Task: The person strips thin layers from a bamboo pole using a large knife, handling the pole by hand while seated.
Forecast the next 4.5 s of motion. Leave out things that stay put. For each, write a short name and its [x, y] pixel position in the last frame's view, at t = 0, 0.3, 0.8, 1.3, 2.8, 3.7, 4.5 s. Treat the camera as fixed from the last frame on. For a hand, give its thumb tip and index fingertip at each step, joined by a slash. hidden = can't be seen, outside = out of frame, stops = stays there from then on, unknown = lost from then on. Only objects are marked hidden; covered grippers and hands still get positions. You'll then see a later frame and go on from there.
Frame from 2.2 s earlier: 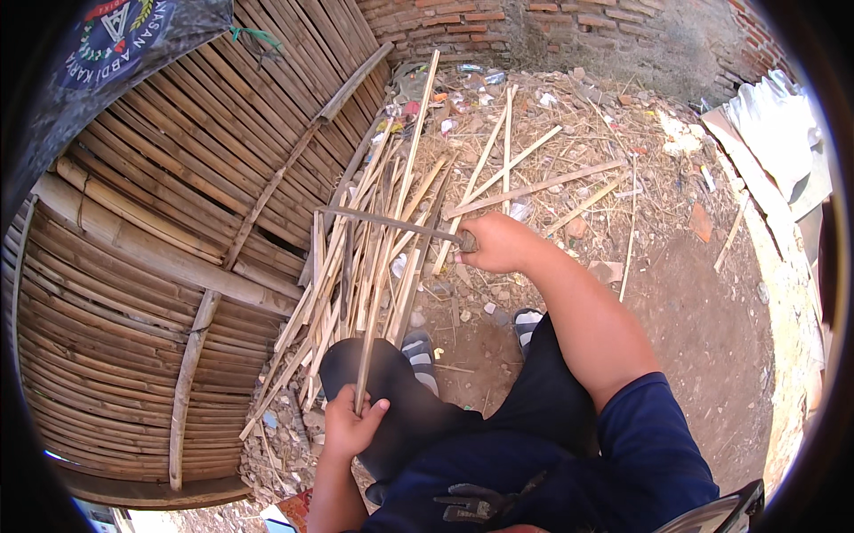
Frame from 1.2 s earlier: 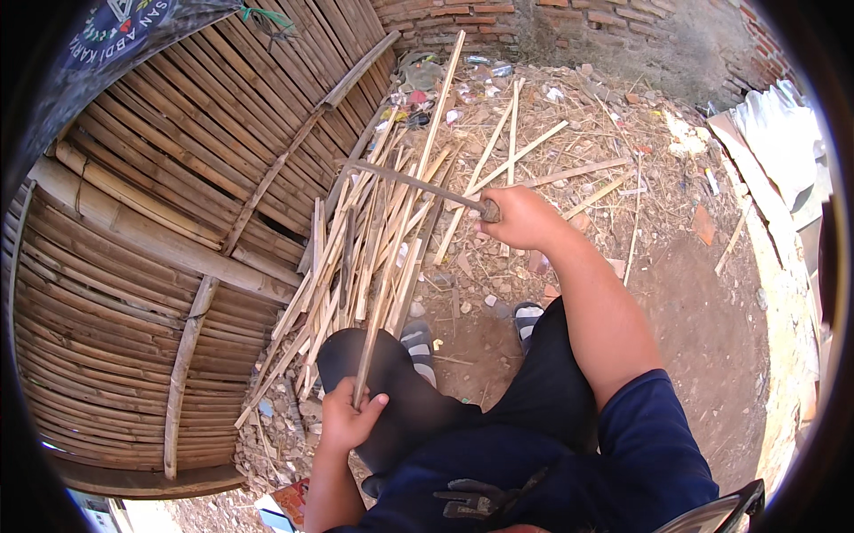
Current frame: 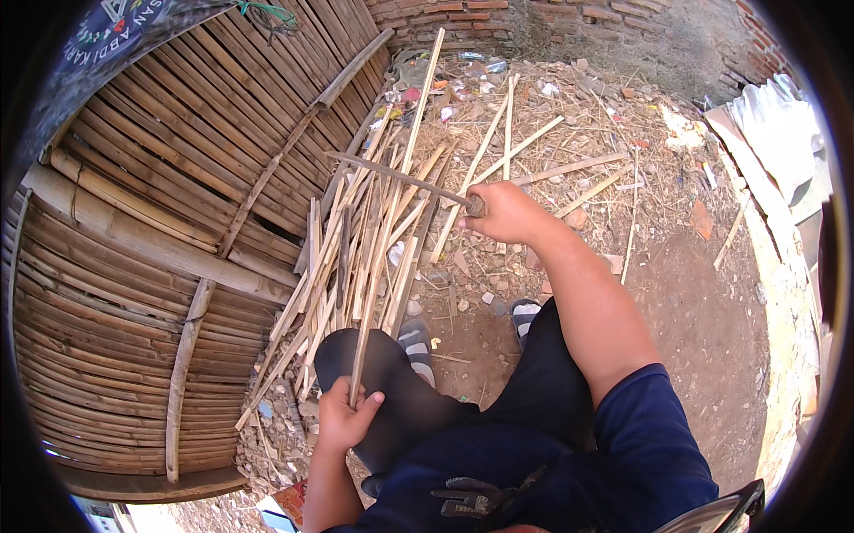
large machete knife: [407, 179] [371, 327] [374, 302] [383, 264] [411, 180] [367, 352] [372, 235]
long pale bamboo strip: [391, 216] [382, 216] [383, 216] [378, 216] [394, 215] [405, 228] [389, 221]
right hand: [462, 226]/[472, 206] [443, 306]/[441, 280] [452, 298]/[449, 274] [456, 280]/[453, 255] [474, 221]/[478, 202] [441, 332]/[431, 311] [435, 273]/[435, 247]

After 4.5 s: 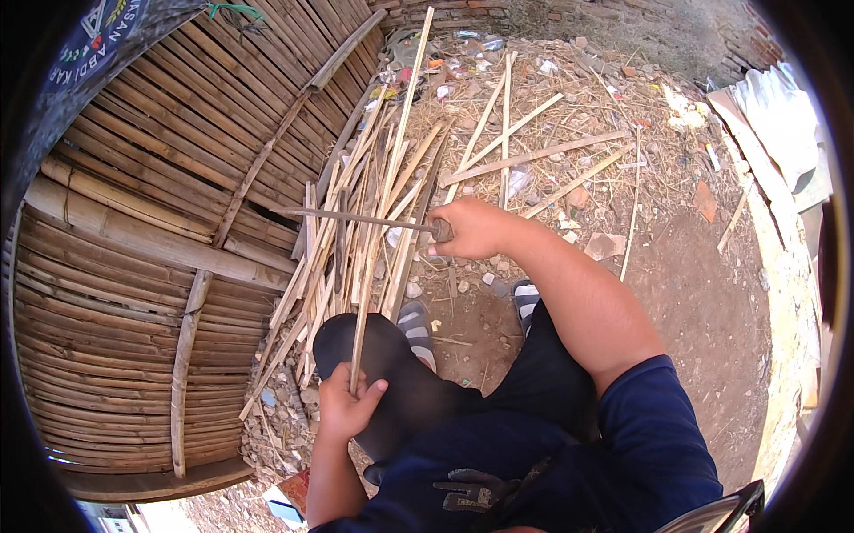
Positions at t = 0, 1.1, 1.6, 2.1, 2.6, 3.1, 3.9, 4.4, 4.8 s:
large machete knife: [366, 219] [387, 183] [394, 173] [363, 299] [364, 308] [368, 266] [387, 206] [409, 153] [379, 267]
long pale bamboo strip: [383, 203] [381, 199] [386, 196] [380, 197] [392, 195] [381, 202] [399, 198] [403, 196] [412, 201]
right hand: [432, 256]/[432, 228] [447, 233]/[459, 209] [457, 227]/[465, 201] [441, 288]/[443, 259] [443, 290]/[436, 264] [456, 264]/[443, 242] [461, 233]/[467, 211] [474, 193]/[486, 178] [460, 262]/[461, 237]

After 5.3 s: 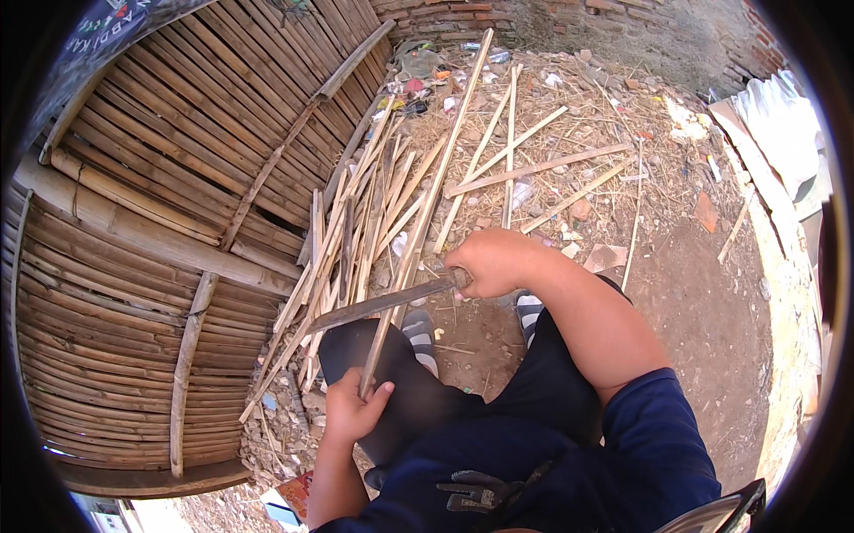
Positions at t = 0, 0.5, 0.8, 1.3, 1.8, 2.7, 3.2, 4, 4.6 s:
large machete knife: [387, 300] [386, 278] [430, 143] [390, 248] [390, 293] [432, 153] [401, 204] [414, 180] [410, 180]
long pale bamboo strip: [427, 212] [419, 209] [397, 197] [391, 201] [407, 209] [411, 205] [412, 212] [420, 215] [399, 210]
right hand: [464, 294]/[460, 265] [462, 284]/[465, 260] [478, 211]/[490, 195] [468, 256]/[469, 234] [458, 290]/[457, 260] [484, 208]/[493, 189] [469, 235]/[472, 214] [469, 229]/[476, 208] [460, 236]/[467, 215]

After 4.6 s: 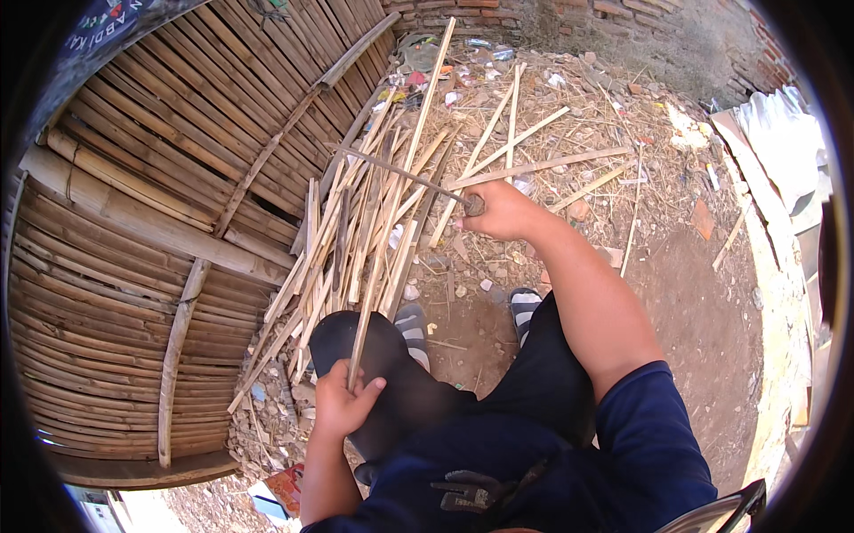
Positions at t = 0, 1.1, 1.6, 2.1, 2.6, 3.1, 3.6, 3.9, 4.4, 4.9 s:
large machete knife: [407, 175] [408, 174] [415, 176] [395, 239] [378, 310] [382, 278] [402, 211] [382, 283] [381, 304] [382, 268]
long pale bamboo strip: [395, 204] [408, 209] [420, 211] [424, 207] [426, 217] [426, 217] [419, 209] [424, 213] stops
right hand: [455, 232]/[463, 212] [462, 231]/[470, 213] [473, 230]/[477, 207] [468, 264]/[473, 238] [452, 304]/[448, 275] [457, 292]/[460, 263] [470, 243]/[476, 221] [458, 280]/[456, 255] [456, 297]/[456, 271] [455, 283]/[455, 258]

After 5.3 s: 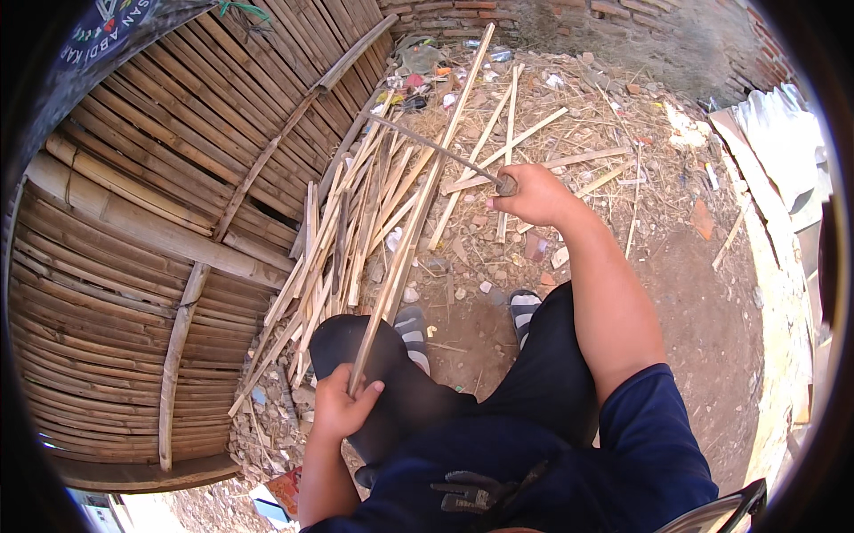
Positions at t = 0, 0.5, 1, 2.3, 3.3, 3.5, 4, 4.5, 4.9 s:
large machete knife: [439, 148] [408, 193] [380, 297] [392, 263] [414, 206] [384, 298] [395, 246] [413, 178] [383, 276]
long pale bamboo strip: [422, 208] [413, 209] [425, 219] [422, 213] [411, 204] [402, 207] [402, 208] [398, 206] [396, 206]
right hand: [488, 203]/[500, 179] [472, 232]/[478, 209] [451, 289]/[452, 264] [472, 273]/[471, 247] [482, 247]/[486, 221] [459, 296]/[462, 270] [467, 268]/[472, 243] [463, 228]/[472, 202] [457, 280]/[455, 253]

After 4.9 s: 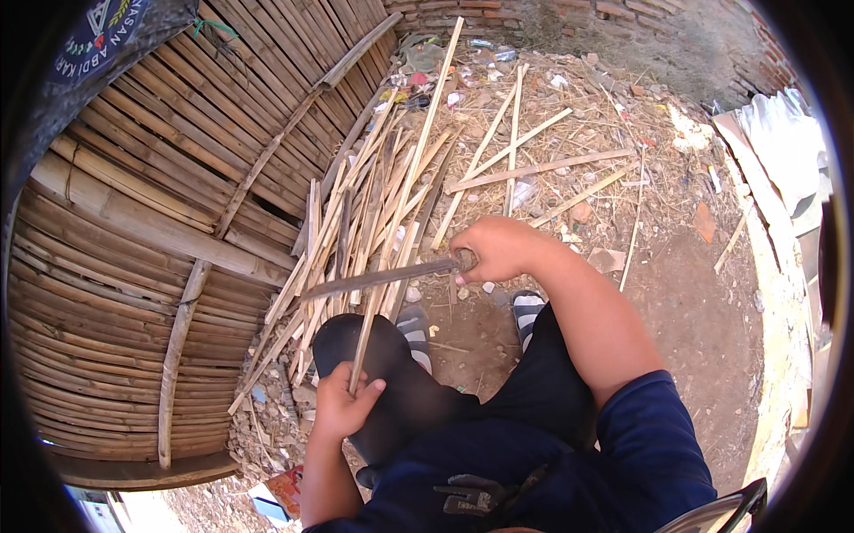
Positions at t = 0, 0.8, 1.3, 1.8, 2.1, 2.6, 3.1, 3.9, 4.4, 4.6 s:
large machete knife: [387, 276] [410, 200] [387, 294] [383, 299] [404, 211] [383, 310] [399, 232] [381, 308] [423, 188] [389, 304]
long pale bamboo strip: [400, 205] [402, 208] [419, 208] [420, 213] [416, 211] [425, 214] [427, 212] [421, 211] [425, 209] [431, 212]
right hand: [462, 280]/[460, 254] [474, 242]/[482, 217] [460, 289]/[460, 264] [457, 297]/[455, 270] [472, 244]/[477, 220] [456, 302]/[456, 277] [473, 262]/[474, 237] [455, 305]/[458, 277] [483, 235]/[490, 210] [464, 298]/[462, 270]

